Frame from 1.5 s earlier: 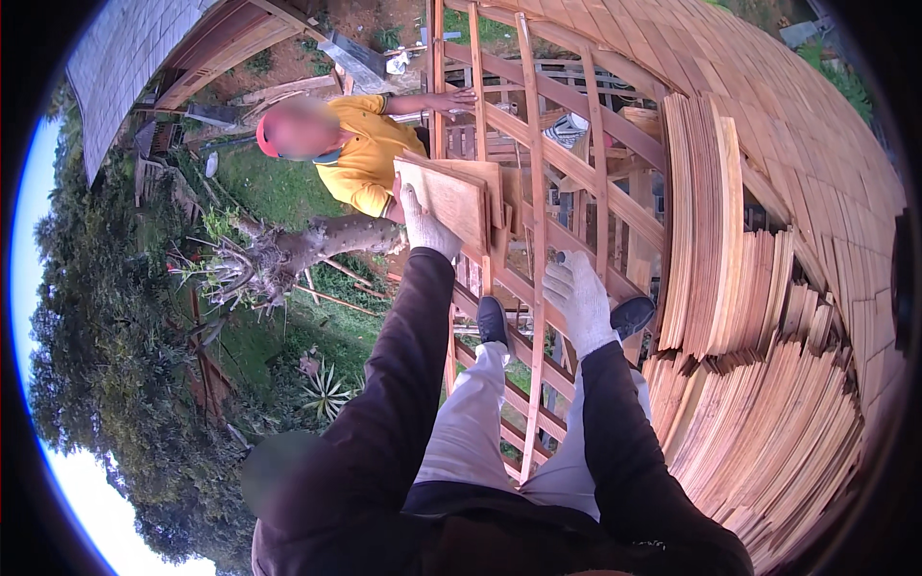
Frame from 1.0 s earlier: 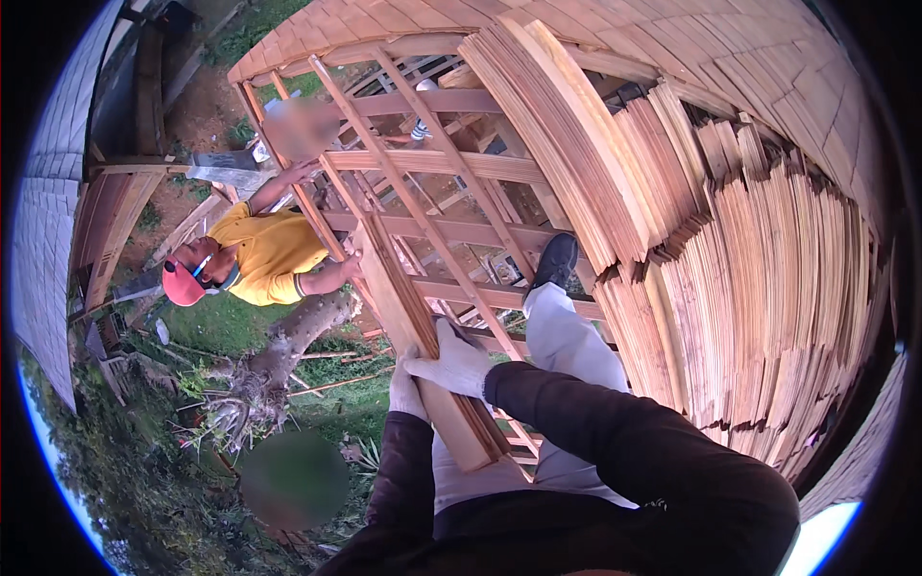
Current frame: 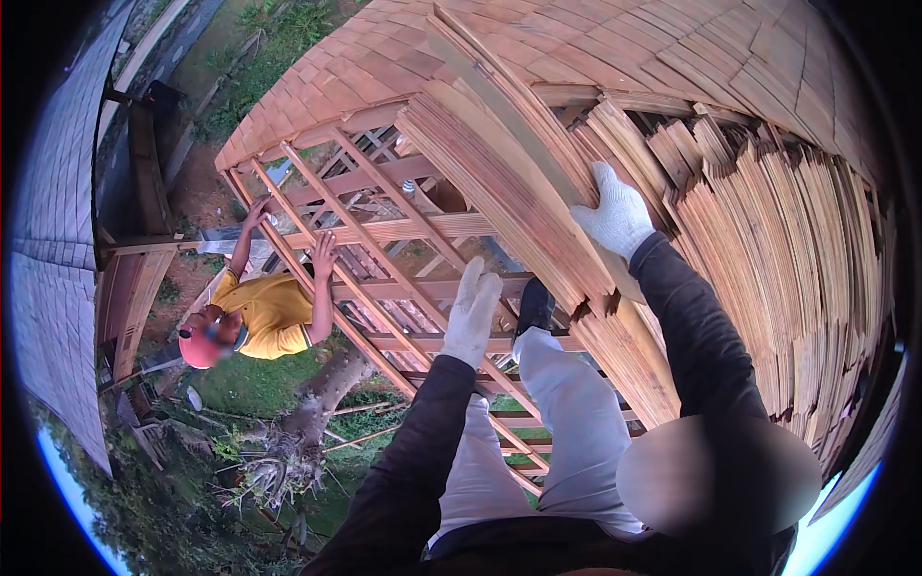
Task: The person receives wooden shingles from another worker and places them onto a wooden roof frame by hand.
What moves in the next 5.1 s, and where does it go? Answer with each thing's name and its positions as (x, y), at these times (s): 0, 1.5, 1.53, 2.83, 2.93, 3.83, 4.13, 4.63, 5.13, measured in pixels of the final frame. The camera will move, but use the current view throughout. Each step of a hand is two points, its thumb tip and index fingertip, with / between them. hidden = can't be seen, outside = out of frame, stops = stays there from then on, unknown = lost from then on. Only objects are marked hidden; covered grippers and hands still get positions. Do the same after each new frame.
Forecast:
bundle of wooden shingles: (545, 151) (539, 165) (531, 165) (548, 174) stops
left hand: (489, 284)/(478, 266) (425, 407)/(429, 407) (420, 409)/(423, 409) (364, 413)/(359, 403) (385, 412)/(381, 395) (585, 429)/(596, 413) (585, 430)/(597, 412) (573, 444)/(587, 427) (572, 432)/(575, 423)
right hand: (580, 208)/(596, 166) (566, 264)/(588, 223) (561, 279)/(580, 241) (532, 438)/(535, 430) (532, 451)/(536, 442) (637, 261)/(646, 250) (639, 260)/(651, 247) (642, 267)/(645, 252) (612, 349)/(618, 324)

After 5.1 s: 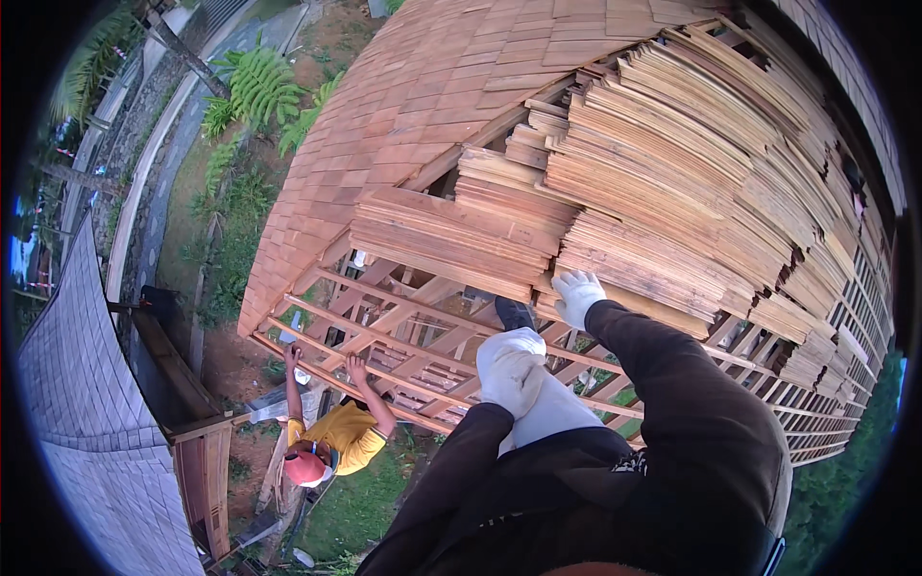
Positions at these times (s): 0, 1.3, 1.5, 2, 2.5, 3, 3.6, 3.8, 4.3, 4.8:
left hand: (537, 369)/(538, 363) (432, 460)/(429, 455) (421, 457)/(425, 453) (448, 473)/(445, 467) (447, 470)/(446, 466) (446, 466)/(445, 460) (454, 473)/(454, 467) stops
right hand: (560, 306)/(556, 287) (565, 375)/(571, 371) (563, 379)/(567, 375) (558, 368)/(560, 362) (534, 358)/(536, 351) (548, 344)/(543, 339) (543, 363)/(543, 358) stops

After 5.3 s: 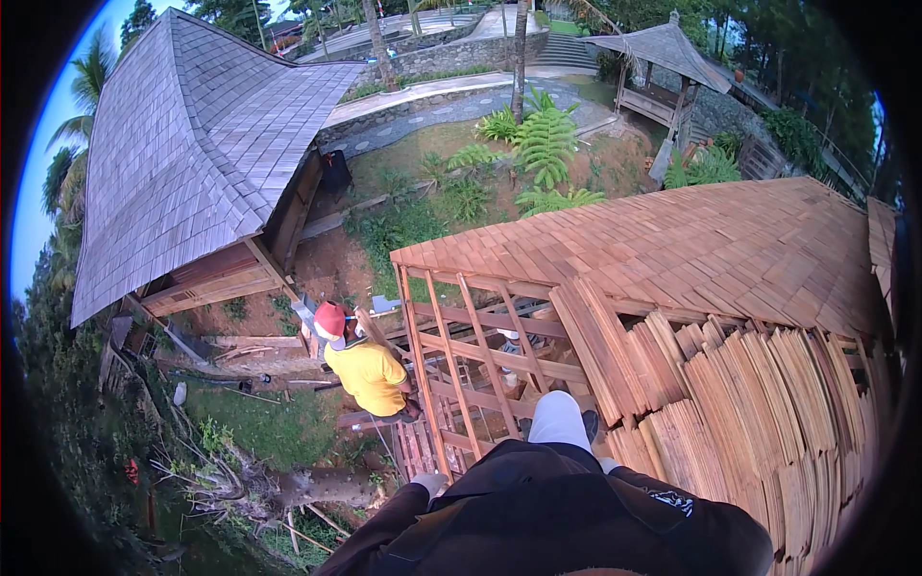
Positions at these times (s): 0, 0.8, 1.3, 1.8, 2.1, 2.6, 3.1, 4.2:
bundle of wooden shingles: (375, 334) (375, 334) (375, 334) (508, 382) (523, 407) (592, 308) (629, 293) (641, 316)
left hand: (444, 484)/(445, 481) (440, 465)/(447, 475) (428, 420)/(454, 414) (461, 417)/(477, 419) (483, 455)/(478, 458) (538, 403)/(522, 392) (485, 477)/(473, 473) (468, 465)/(465, 468)
right hand: (581, 470)/(583, 468) (605, 391)/(606, 385) (535, 409)/(532, 415) (513, 399)/(511, 413) (491, 412)/(493, 434) (557, 352)/(558, 353) (630, 337)/(646, 323) (632, 350)/(643, 342)

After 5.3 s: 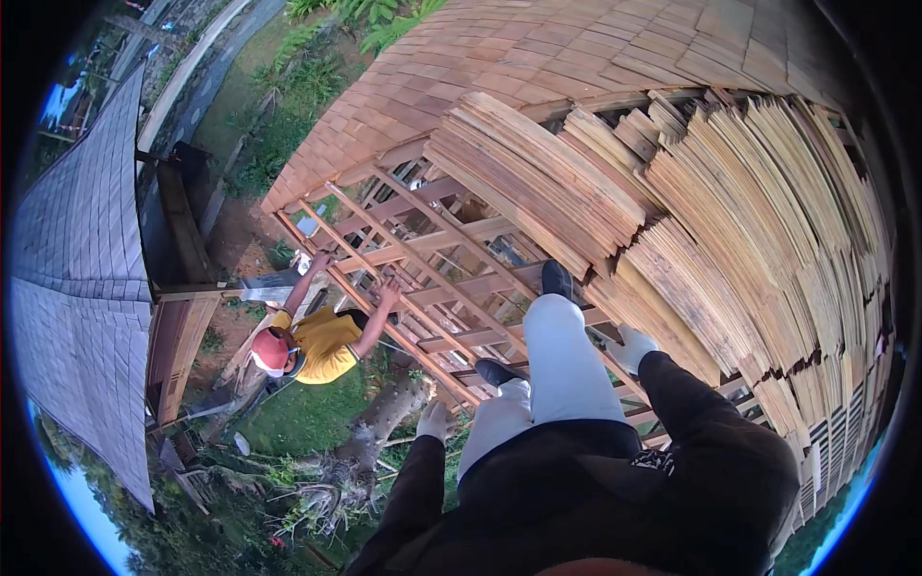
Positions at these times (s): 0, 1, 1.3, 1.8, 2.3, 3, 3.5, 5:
left hand: (440, 401)/(441, 398) (407, 420)/(413, 417) (409, 409)/(412, 406) (414, 407)/(415, 404) (420, 412)/(422, 407) (429, 426)/(432, 420) (441, 418)/(443, 411) (442, 426)/(445, 416)
right hand: (612, 345)/(624, 329) (590, 364)/(597, 358) (582, 358)/(582, 355) (582, 369)/(591, 362) (576, 360)/(584, 352) (594, 360)/(588, 355) (601, 345)/(606, 341) (579, 348)/(585, 345)

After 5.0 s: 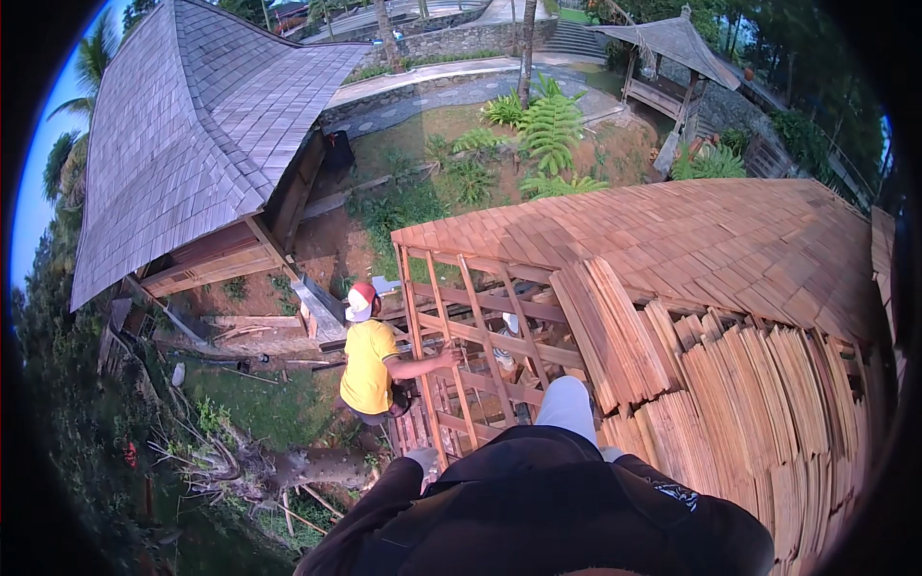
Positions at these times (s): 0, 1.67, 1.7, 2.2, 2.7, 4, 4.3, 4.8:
bundle of wooden shingles: hidden (431, 388) (444, 392) (440, 422) (452, 456) (637, 319) (639, 324) (636, 328)
left hand: (434, 460)/(439, 456) (419, 397)/(442, 392) (422, 392)/(445, 390) (428, 410)/(447, 409) (435, 451)/(445, 460) (508, 439)/(499, 432) (507, 434)/(498, 431) (498, 437)/(491, 435)
right hand: (583, 451)/(585, 457) (516, 354)/(510, 358) (515, 355)/(508, 356) (457, 404)/(457, 405) (474, 401)/(470, 420) (640, 320)/(652, 296) (633, 329)/(651, 309) (650, 348)/(664, 338)

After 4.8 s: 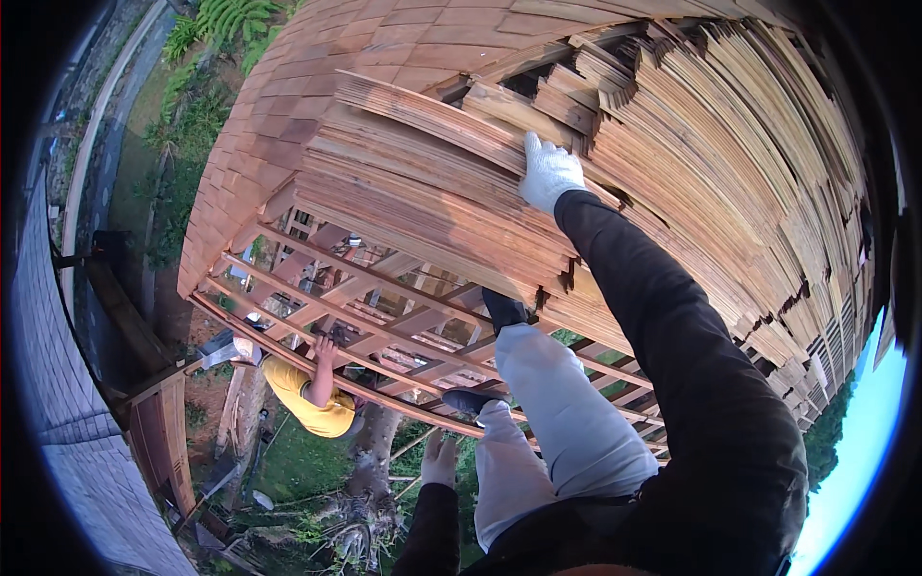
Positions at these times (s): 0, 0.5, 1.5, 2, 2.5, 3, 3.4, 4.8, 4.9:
bundle of wooden shingles: (475, 132) (476, 128) (499, 137) (502, 140) (502, 137) (478, 150) stops
bundle of wooden shingles: hidden hidden (390, 344) (390, 344) (390, 344) (390, 344) (390, 344) (404, 347) (398, 365)
left hand: (451, 440)/(443, 430) (443, 446)/(436, 438) (496, 192)/(512, 137) (504, 173)/(522, 126) (521, 172)/(521, 121) (522, 234)/(500, 192) (461, 423)/(446, 414) (411, 371)/(384, 353) (414, 385)/(385, 366)
right hand: (527, 175)/(537, 141) (527, 170)/(526, 124) (577, 196)/(560, 151) (580, 197)/(559, 159) (536, 192)/(557, 144) (543, 185)/(560, 144) (528, 199)/(549, 156) (456, 413)/(453, 371) (453, 402)/(453, 352)

